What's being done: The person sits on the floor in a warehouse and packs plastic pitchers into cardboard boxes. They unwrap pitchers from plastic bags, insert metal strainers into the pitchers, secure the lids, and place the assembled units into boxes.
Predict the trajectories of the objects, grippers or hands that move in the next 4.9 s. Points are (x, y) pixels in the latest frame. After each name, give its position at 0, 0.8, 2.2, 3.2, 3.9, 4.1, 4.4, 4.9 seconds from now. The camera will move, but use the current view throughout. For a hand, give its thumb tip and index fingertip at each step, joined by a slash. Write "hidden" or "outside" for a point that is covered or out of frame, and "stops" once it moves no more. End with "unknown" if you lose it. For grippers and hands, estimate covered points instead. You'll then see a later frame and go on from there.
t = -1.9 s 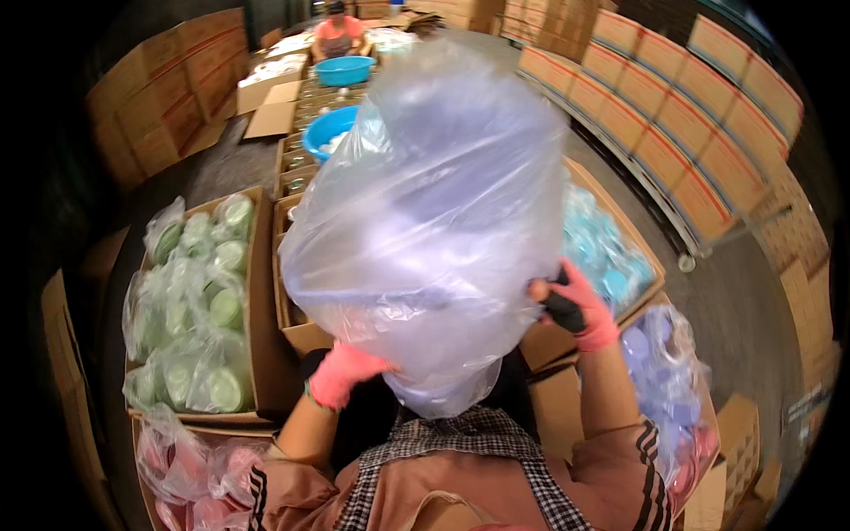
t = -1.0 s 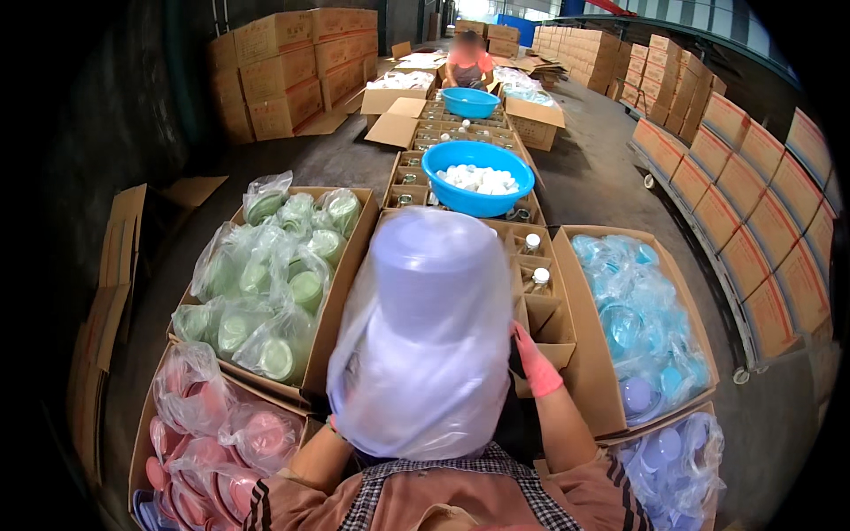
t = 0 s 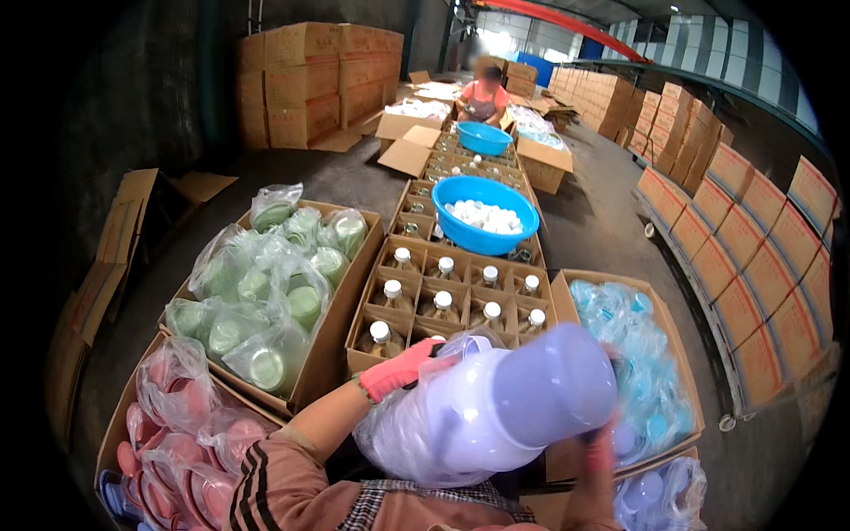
purple plastic pitcher body: (465, 412) (469, 433) (421, 417) (425, 423) (424, 410) stops
clear plastic bag: (412, 425) (417, 429) (403, 458) (387, 464) stops
round purple lid with black center: hidden hidden (422, 338) (442, 335) (448, 319) (449, 299) (426, 288) (380, 276)
left hand: (461, 360)/(467, 358) (427, 432)/(421, 401) (388, 464)/(390, 456) (450, 376)/(446, 342) (414, 371)/(431, 332) (430, 345)/(424, 312) (415, 334)/(408, 306) (378, 307)/(365, 293)
right hand: (602, 389)/(581, 378) (592, 391)/(584, 394) (422, 467)/(436, 448) (489, 329)/(481, 330) (533, 327)/(504, 286) (442, 345)/(470, 287) (429, 308)/(458, 268) (430, 259)/(413, 290)

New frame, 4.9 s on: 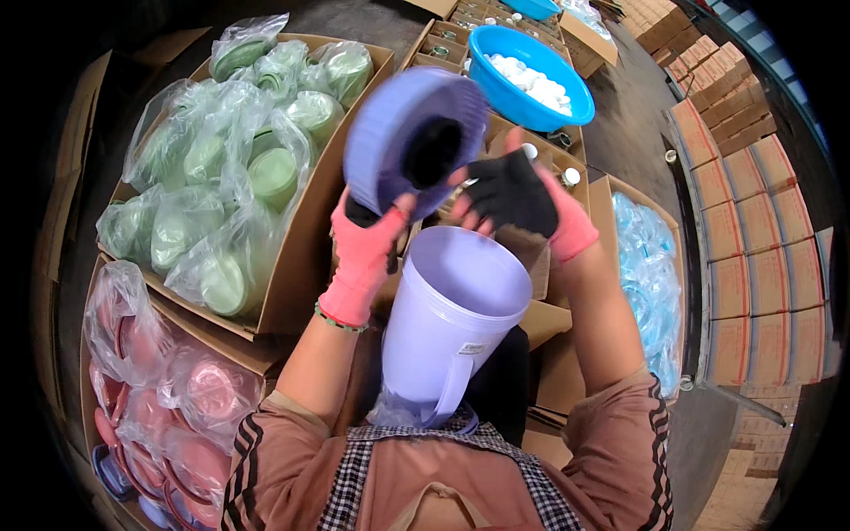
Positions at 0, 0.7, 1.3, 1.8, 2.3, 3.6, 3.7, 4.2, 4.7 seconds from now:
purple plastic pitcher body: (445, 332) (445, 332) (445, 332) (445, 332) (444, 332) (430, 343) (428, 341) (423, 341) (426, 367)
round purple lid with black center: (416, 146) (364, 157) (291, 185) (328, 192) (332, 259) (476, 261) (473, 257) (467, 259) (480, 286)
shiny silver flask liner: hidden hidden (552, 105) (499, 188) (478, 259) hidden hidden hidden hidden
left hand: (408, 200)/(386, 170) (334, 189)/(337, 179) (348, 164)/(356, 150) (376, 178)/(405, 176) (371, 230)/(402, 235) (412, 241)/(430, 226) (410, 228)/(427, 219) (413, 229)/(423, 228) (421, 274)/(433, 249)
right hand: (509, 139)/(466, 177) (448, 232)/(458, 223) (672, 226)/(653, 217) (545, 217)/(530, 195) (500, 294)/(505, 247) (536, 235)/(503, 236) (539, 228)/(499, 231) (529, 224)/(494, 228) (533, 280)/(517, 259)

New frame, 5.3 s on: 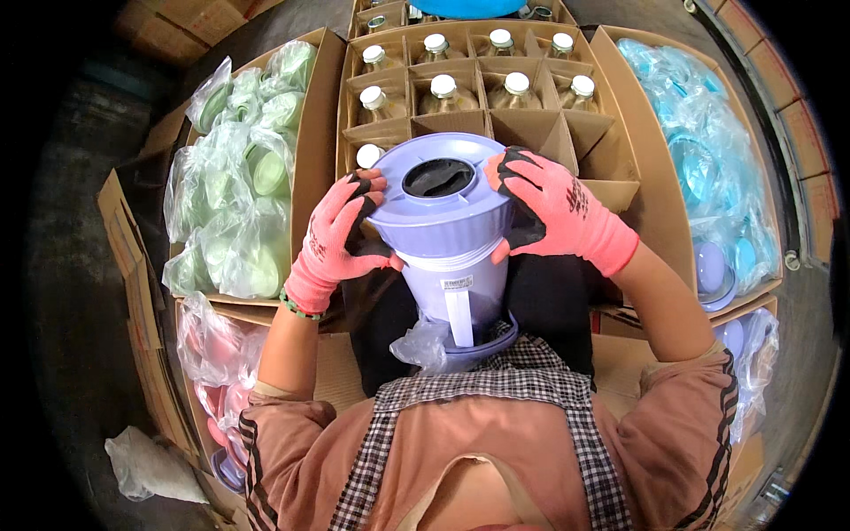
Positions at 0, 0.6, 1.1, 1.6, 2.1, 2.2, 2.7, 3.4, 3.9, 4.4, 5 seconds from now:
round purple lid with black center: (440, 187) (440, 185) (445, 186) (431, 187) (431, 181) (428, 182) (421, 183) (416, 165) (417, 163) (419, 154) (422, 176)
left hand: (400, 264)/(380, 187) (416, 271)/(401, 206) (432, 271)/(420, 213) (444, 276)/(427, 213) (421, 263)/(416, 200) (418, 266)/(418, 204) (433, 262)/(393, 198) (401, 265)/(354, 186) (396, 247)/(361, 177) (295, 182)/(323, 113) (297, 161)/(366, 155)
right hand: (501, 255)/(504, 185) (494, 257)/(486, 192) (495, 259)/(484, 202) (510, 241)/(496, 180) (479, 247)/(458, 194) (480, 254)/(463, 201) (494, 251)/(468, 168) (478, 259)/(508, 149) (479, 228)/(478, 145) (515, 111)/(507, 62) (497, 92)/(454, 111)

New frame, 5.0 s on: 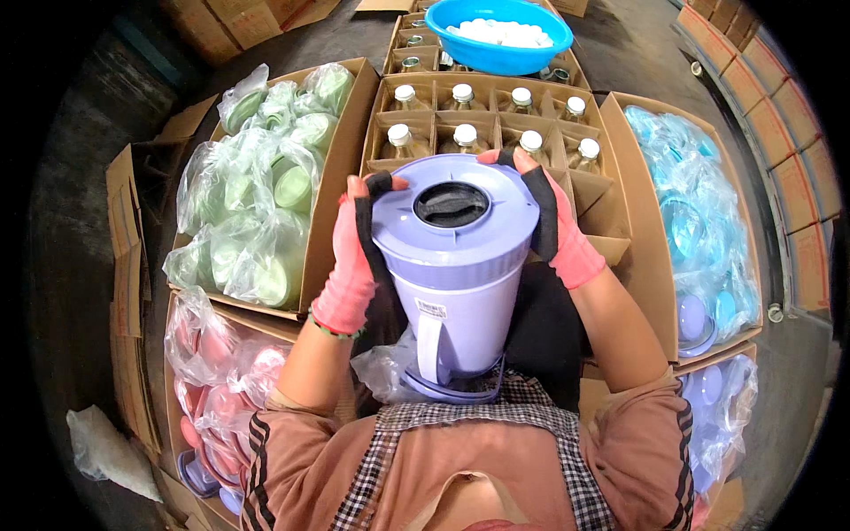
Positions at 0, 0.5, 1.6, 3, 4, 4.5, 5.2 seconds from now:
purple plastic pitcher body: (454, 319) (467, 322) (468, 313) (458, 309) (461, 297) (461, 307) (491, 301)
round purple lid with black center: (452, 212) (466, 215) (462, 209) (469, 209) (474, 199) (477, 225) (518, 232)
left hand: (346, 177)/(403, 186) (342, 176)/(410, 183) (376, 196)/(399, 171) (412, 194)/(411, 167) (431, 198)/(412, 169) (422, 187)/(443, 159) (453, 205)/(484, 215)
right hand: (523, 149)/(484, 160) (545, 137)/(491, 153) (528, 168)/(502, 165) (570, 145)/(531, 137) (550, 145)/(527, 147) (519, 202)/(514, 176) (499, 223)/(525, 224)

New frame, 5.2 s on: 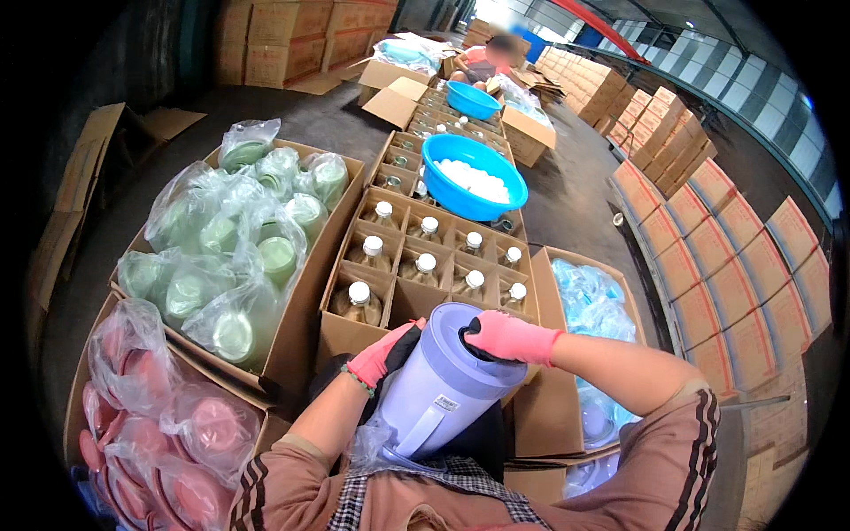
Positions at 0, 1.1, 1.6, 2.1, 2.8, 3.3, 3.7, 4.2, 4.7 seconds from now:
purple plastic pitcher body: (436, 398) (427, 396) (414, 388) (402, 379) (442, 391) (469, 392) (419, 399) (412, 397) (412, 397)
clear plastic bag: (371, 445) (371, 445) (371, 445) (371, 445) (371, 445) (249, 287) (330, 213) (465, 292) (481, 252)
round purple lid with black center: (474, 345) (464, 343) (440, 330) (419, 319) (476, 328) (517, 326) (429, 344) (434, 328) (434, 328)
left hand: (419, 318)/(438, 331) (429, 312)/(444, 327) (377, 309)/(393, 316) (385, 315)/(401, 325) (394, 426)/(381, 373) (146, 287)/(155, 271) (222, 333)/(211, 302) (442, 427)/(451, 397) (358, 223)/(342, 177)
right hand: (463, 337)/(478, 340) (460, 336)/(470, 334) (332, 226)/(320, 202) (404, 451)/(402, 439) (449, 445)/(439, 441) (467, 439)/(460, 438) (416, 456)/(414, 449) (480, 385)/(476, 366) (503, 325)/(508, 316)

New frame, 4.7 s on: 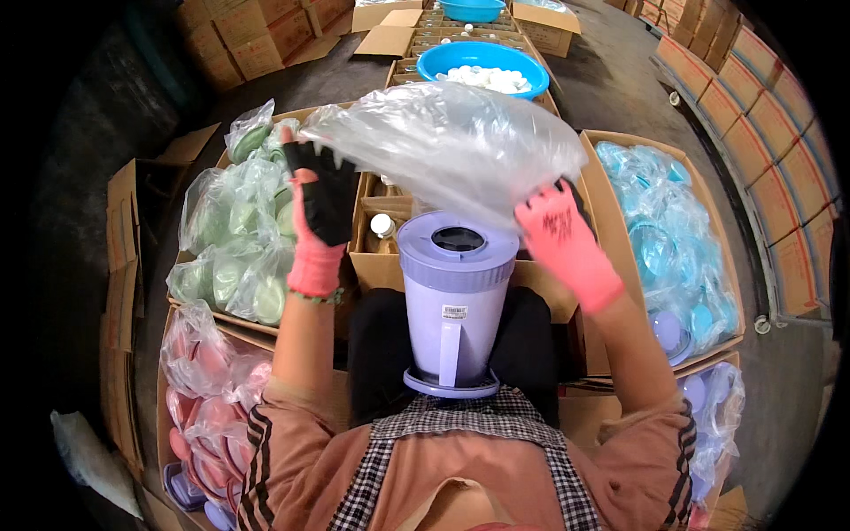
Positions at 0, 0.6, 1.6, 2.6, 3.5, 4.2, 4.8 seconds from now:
purple plastic pitcher body: (453, 319) (453, 319) (436, 258) (470, 298) (666, 499) outside (683, 490)
clear plastic bag: (452, 146) (459, 205) (450, 191) (536, 253) (723, 463) (691, 495) (711, 453)
round purple lid with black center: (457, 247) (457, 247) (453, 156) (573, 238) hidden hidden hidden
left hand: (299, 167)/(291, 130) (388, 226)/(390, 231) (363, 273)/(367, 286) (316, 294)/(321, 279) (581, 499)/(653, 479) (639, 444)/(647, 436) (649, 458)/(684, 447)
right hand: (524, 225)/(526, 214) (526, 274)/(529, 269) (489, 361)/(488, 342) (503, 301)/(515, 262) (686, 523)/(693, 528) outside (704, 472)/(705, 463)

